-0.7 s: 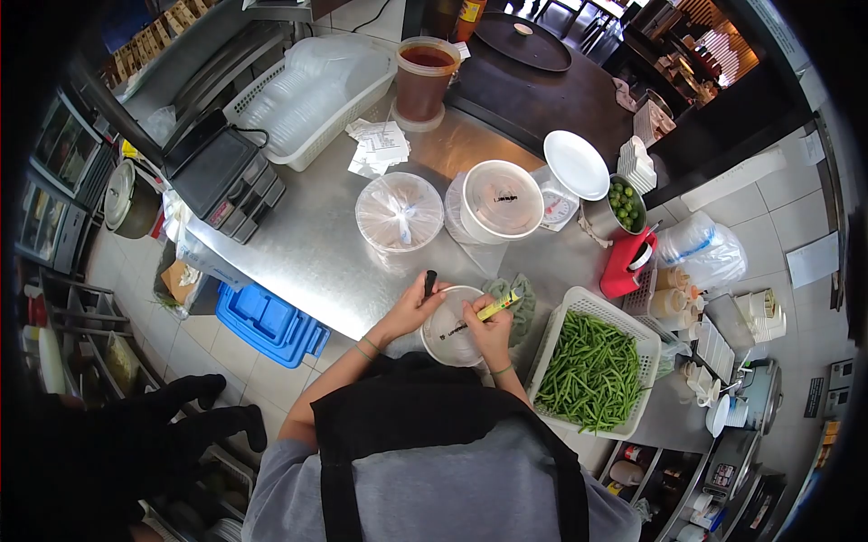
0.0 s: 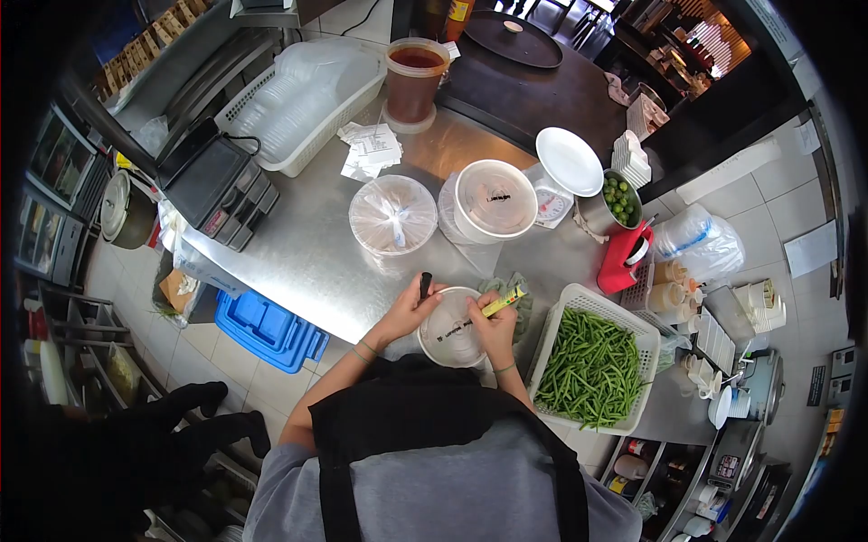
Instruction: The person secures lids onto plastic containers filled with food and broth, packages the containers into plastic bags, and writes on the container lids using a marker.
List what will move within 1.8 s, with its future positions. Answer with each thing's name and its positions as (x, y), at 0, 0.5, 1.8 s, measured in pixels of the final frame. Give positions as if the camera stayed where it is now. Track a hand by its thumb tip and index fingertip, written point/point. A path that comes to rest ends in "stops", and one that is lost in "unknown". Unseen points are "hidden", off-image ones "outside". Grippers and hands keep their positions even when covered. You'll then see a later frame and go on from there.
yellow marker: (500, 302) (504, 300) (524, 366)
black marker cap: (426, 283) (425, 284) (456, 371)
left hand: (439, 297)/(435, 291) (440, 296)/(430, 293) (470, 382)/(453, 365)
right hand: (470, 300)/(479, 313) (474, 299)/(483, 311) (533, 353)/(565, 336)

